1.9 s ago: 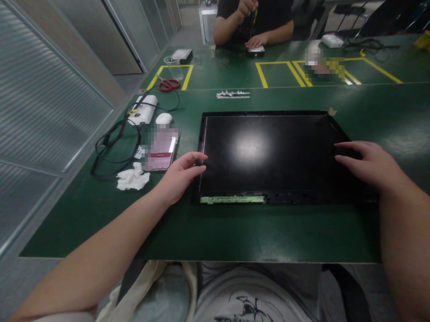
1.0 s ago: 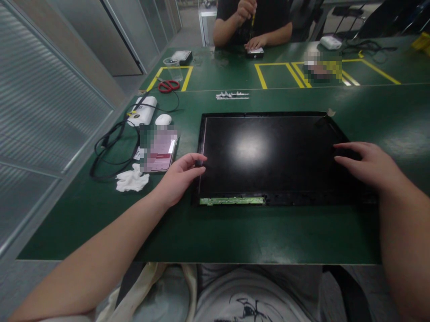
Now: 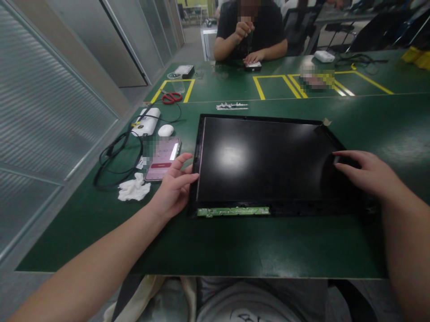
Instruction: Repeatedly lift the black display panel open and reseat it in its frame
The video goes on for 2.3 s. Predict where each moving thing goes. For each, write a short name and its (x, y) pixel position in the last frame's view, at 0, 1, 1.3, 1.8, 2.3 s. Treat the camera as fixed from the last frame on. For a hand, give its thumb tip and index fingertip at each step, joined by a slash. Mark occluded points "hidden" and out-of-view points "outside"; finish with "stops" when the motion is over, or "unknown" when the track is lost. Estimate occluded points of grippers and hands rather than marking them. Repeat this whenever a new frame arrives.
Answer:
left hand: (201, 178)/(191, 157) (199, 177)/(190, 154) (199, 175)/(190, 154) (207, 168)/(203, 161) (210, 176)/(211, 162)

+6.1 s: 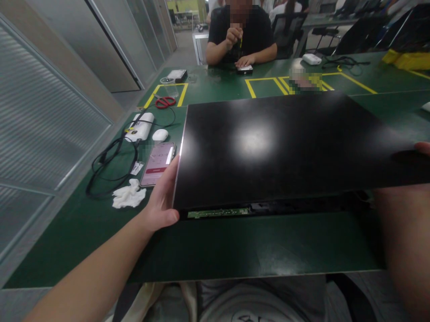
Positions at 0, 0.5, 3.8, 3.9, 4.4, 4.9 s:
black display panel: (285, 146) (284, 147) hidden hidden (376, 126) (365, 132)
left hand: (179, 213)/(190, 157) (184, 213)/(188, 158) (210, 189)/(212, 194) (210, 191)/(213, 194) stops
right hand: (412, 132)/(362, 116) (415, 134)/(410, 135) unknown

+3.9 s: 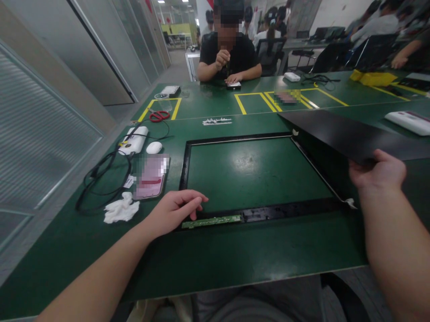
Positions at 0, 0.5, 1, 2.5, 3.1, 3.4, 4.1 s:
black display panel: hidden (347, 135) (340, 140) (267, 162) (238, 168) (236, 170) (248, 173)
left hand: (204, 200)/(207, 203) (204, 202)/(208, 204) (204, 203)/(209, 204) (174, 174)/(183, 171) (160, 173)/(172, 168) (161, 173)/(170, 167) (180, 174)/(184, 175)

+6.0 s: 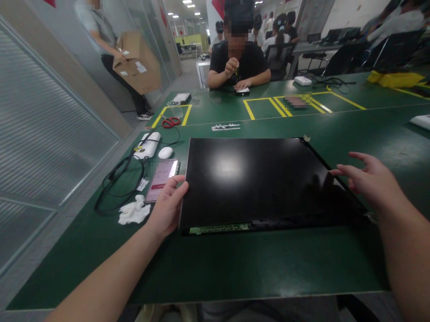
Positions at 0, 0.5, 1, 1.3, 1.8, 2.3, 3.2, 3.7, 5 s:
left hand: (196, 185)/(185, 180) (196, 186)/(187, 178) (197, 186)/(191, 176) (195, 185)/(190, 178) (194, 184)/(192, 177) (195, 183)/(194, 175) (195, 183)/(196, 174) (196, 184)/(197, 174) (200, 185)/(198, 171)

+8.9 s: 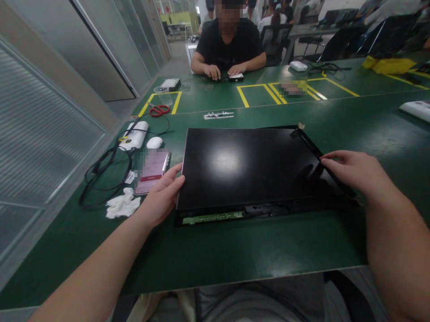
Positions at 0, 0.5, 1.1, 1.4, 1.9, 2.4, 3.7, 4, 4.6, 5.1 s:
left hand: (193, 179)/(192, 163) (194, 179)/(194, 162) (190, 179)/(190, 164) (191, 179)/(190, 165) (192, 178)/(192, 164) (195, 181)/(193, 164) (192, 178)/(193, 165) (193, 179)/(193, 163) (190, 178)/(189, 170) (191, 183)/(192, 174)

